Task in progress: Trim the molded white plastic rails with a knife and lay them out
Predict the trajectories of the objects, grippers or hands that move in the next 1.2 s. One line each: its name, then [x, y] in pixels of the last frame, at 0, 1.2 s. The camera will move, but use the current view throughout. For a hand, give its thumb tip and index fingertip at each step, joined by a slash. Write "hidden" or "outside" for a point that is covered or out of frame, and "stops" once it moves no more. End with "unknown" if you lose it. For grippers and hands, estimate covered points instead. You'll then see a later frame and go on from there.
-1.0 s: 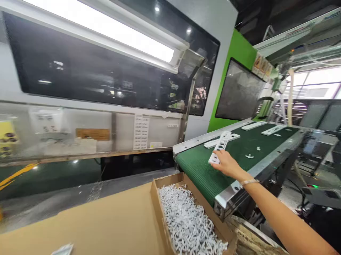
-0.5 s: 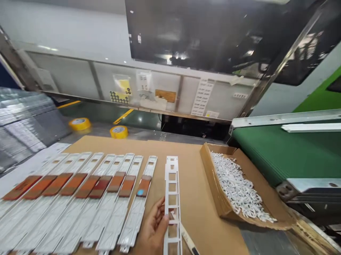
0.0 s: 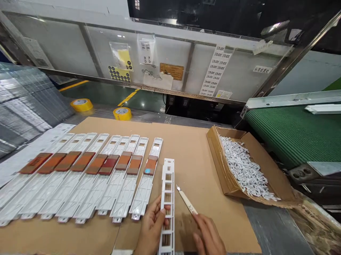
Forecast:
white ladder-like slotted plastic rail: [168, 209] [172, 217]
cream-handled utility knife: [190, 207] [208, 211]
left hand: [167, 205]/[164, 196] [177, 214]/[170, 195]
right hand: [195, 234]/[192, 215] [210, 218]/[207, 212]

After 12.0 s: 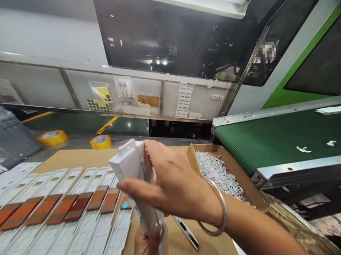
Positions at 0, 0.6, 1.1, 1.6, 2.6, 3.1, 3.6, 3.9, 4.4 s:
white plastic rail with one square window: [143, 195] [89, 244] outside outside outside [94, 243] outside stops
cream-handled utility knife: [186, 232] [180, 231] outside outside outside outside outside stops
left hand: [150, 231]/[159, 215] [81, 236]/[100, 212] [75, 248]/[89, 227] [76, 249]/[93, 224] [83, 247]/[98, 223] [90, 244]/[111, 224] outside/[98, 245] outside/[102, 246] outside/[103, 250]
right hand: [126, 181]/[142, 157] [177, 231]/[173, 233] unknown

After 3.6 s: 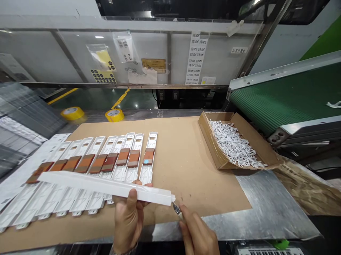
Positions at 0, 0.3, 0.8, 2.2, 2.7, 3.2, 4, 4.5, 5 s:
white plastic rail with one square window: [109, 187] [112, 186] [111, 186] [171, 210] [153, 182] [145, 177] [146, 180] [147, 179] [147, 174]
cream-handled utility knife: [182, 217] [181, 216] [181, 216] [228, 185] [200, 223] [186, 240] [181, 231] [180, 234] [188, 233]
right hand: [183, 224]/[180, 205] [183, 224]/[179, 204] [184, 225]/[179, 205] [212, 186]/[212, 172] [189, 223]/[184, 207] [187, 242]/[183, 252] [180, 231]/[185, 250] [178, 233]/[184, 252] [189, 235]/[183, 246]

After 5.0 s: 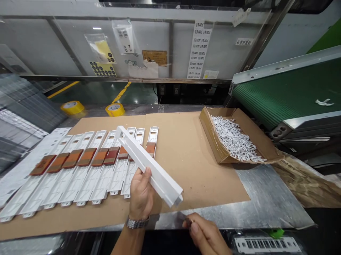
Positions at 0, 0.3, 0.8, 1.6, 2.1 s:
white plastic rail with one square window: [149, 166] [144, 174] [133, 171] [125, 172] hidden
cream-handled utility knife: [189, 222] [194, 218] [189, 212] [186, 211] [192, 206]
left hand: [148, 166]/[148, 163] [144, 168]/[143, 167] [150, 173]/[132, 172] [151, 174]/[130, 173] unknown
right hand: [191, 223]/[185, 234] [197, 226]/[184, 207] [191, 220]/[187, 202] [188, 218]/[183, 202] [193, 214]/[189, 198]

